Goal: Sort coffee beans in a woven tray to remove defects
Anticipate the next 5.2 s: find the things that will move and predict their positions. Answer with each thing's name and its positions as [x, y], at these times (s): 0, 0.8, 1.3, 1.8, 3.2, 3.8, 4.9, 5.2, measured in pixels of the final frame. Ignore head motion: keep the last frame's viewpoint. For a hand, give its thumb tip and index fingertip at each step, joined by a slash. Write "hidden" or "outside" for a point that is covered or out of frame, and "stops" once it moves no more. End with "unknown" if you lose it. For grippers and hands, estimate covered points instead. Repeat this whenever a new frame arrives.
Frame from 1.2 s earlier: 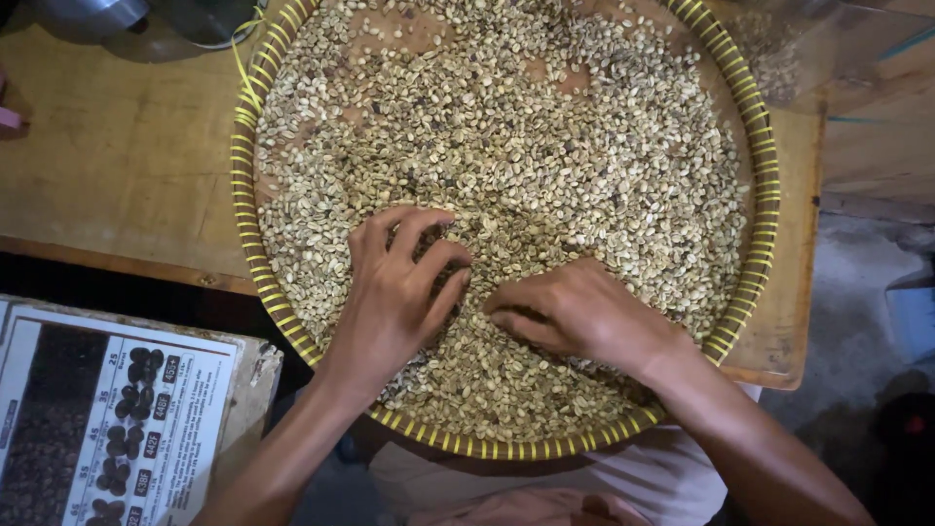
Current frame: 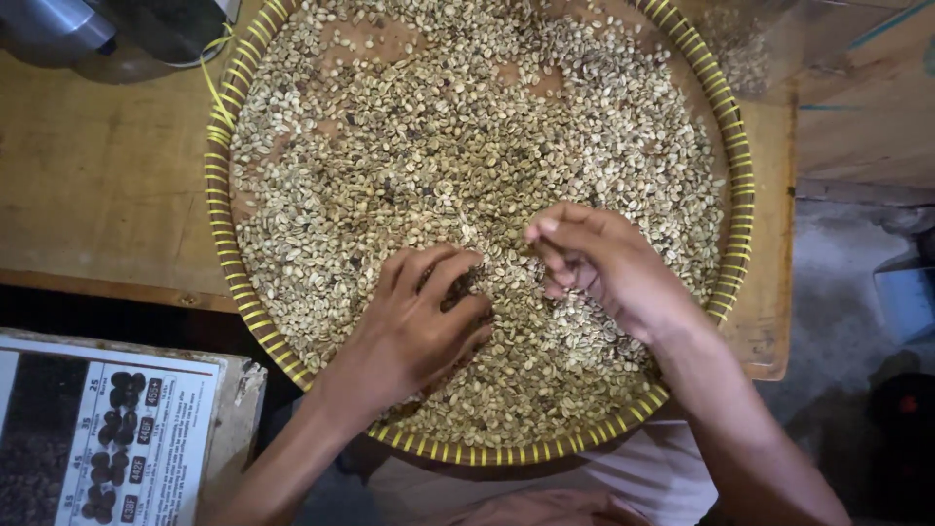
left hand: [485, 336]/[483, 311] [475, 312]/[477, 294] [482, 335]/[483, 297] [453, 344]/[477, 309] [514, 396]/[541, 335] [433, 295]/[456, 266] [453, 289]/[446, 261] [457, 302]/[457, 263]
right hand: [549, 223]/[526, 239] [629, 172]/[570, 138] [610, 235]/[581, 142] [565, 281]/[557, 279] [617, 234]/[645, 271] [550, 395]/[554, 373] [501, 341]/[502, 292] [513, 305]/[492, 282]

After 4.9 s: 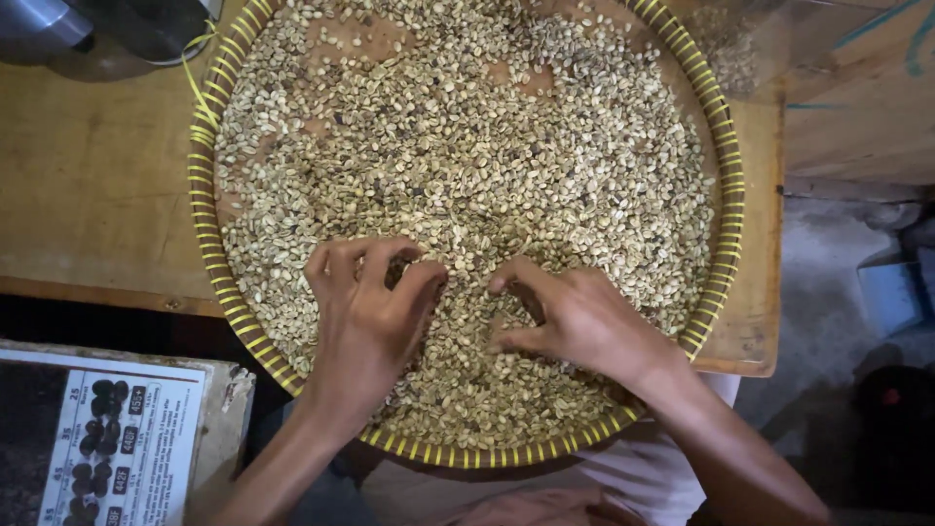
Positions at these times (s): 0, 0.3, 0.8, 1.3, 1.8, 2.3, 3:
left hand: [444, 292]/[437, 264] [448, 305]/[448, 265] [450, 304]/[453, 273] [492, 378]/[481, 292] [463, 303]/[450, 266] [464, 306]/[452, 282] [465, 308]/[453, 283]
right hand: [493, 344]/[493, 295] [505, 308]/[483, 284] [500, 329]/[470, 328] [520, 292]/[503, 284] [492, 361]/[482, 325] [500, 353]/[483, 331] [497, 345]/[491, 349]

